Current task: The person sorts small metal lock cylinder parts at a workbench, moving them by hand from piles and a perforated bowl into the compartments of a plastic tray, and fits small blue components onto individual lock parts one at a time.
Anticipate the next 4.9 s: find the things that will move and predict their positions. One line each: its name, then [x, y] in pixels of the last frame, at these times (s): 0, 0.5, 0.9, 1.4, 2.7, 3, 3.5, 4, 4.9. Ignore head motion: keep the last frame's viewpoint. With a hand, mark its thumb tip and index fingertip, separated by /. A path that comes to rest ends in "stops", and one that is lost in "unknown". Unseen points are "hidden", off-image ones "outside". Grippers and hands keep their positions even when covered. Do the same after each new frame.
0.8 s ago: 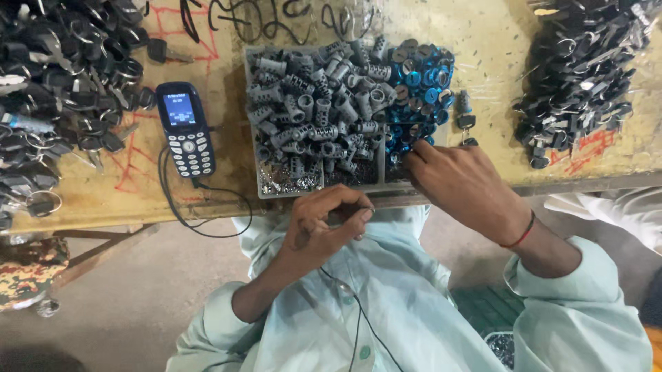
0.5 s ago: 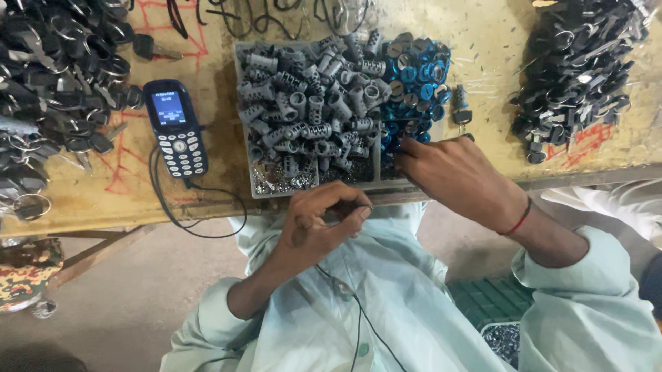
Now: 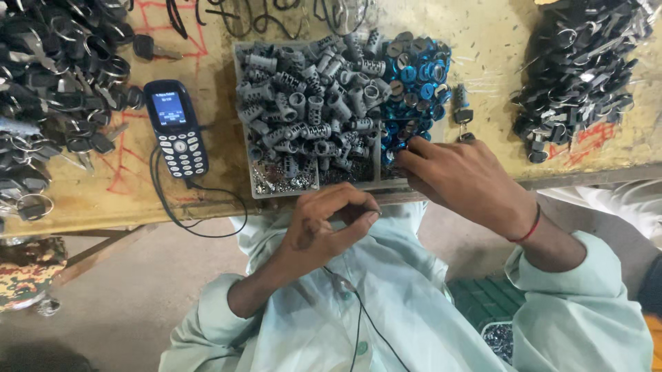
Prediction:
grey lock cylinder core: hidden hidden hidden hidden [356, 135] [377, 150] [385, 198] [382, 211] [376, 193]
small metal lock shutter: [378, 212] [376, 208] [386, 177] [383, 184] [380, 214] [375, 208] [374, 202] [376, 211] hidden
left hand: [371, 216]/[369, 208] [371, 212]/[370, 205] [378, 181]/[385, 176] [372, 189]/[376, 182] [370, 215]/[376, 212] [366, 209]/[373, 207] [371, 207]/[370, 206] [371, 217]/[365, 218] [369, 222]/[360, 201]
right hand: [413, 178]/[408, 166] [420, 166]/[419, 159] [396, 186]/[401, 185] [394, 184]/[397, 186] [371, 150]/[368, 136] [375, 158]/[374, 139] [392, 196]/[380, 184] [396, 207]/[376, 199] [387, 212]/[385, 186]

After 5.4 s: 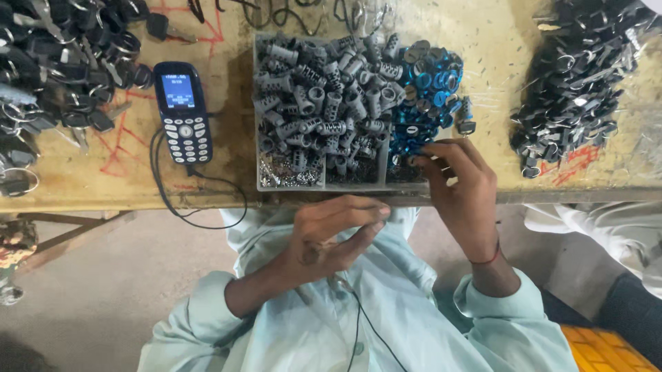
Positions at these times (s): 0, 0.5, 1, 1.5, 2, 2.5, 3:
grey lock cylinder core: [384, 203] [387, 210] [384, 221] [377, 221] [371, 222] [369, 216] [391, 213]
blue lock cap: [414, 160] [400, 215] [390, 223] [382, 233] [375, 223] [374, 217] [397, 215]
left hand: [374, 226]/[379, 214] [371, 228]/[387, 215] [381, 240]/[380, 232] [380, 239]/[394, 217] [348, 234]/[374, 206] [360, 227]/[370, 200] [371, 226]/[383, 213]
right hand: [428, 160]/[429, 150] [412, 207]/[402, 201] [399, 231]/[394, 187] [391, 238]/[372, 194] [379, 232]/[377, 194] [382, 230]/[388, 215] [408, 227]/[404, 208]

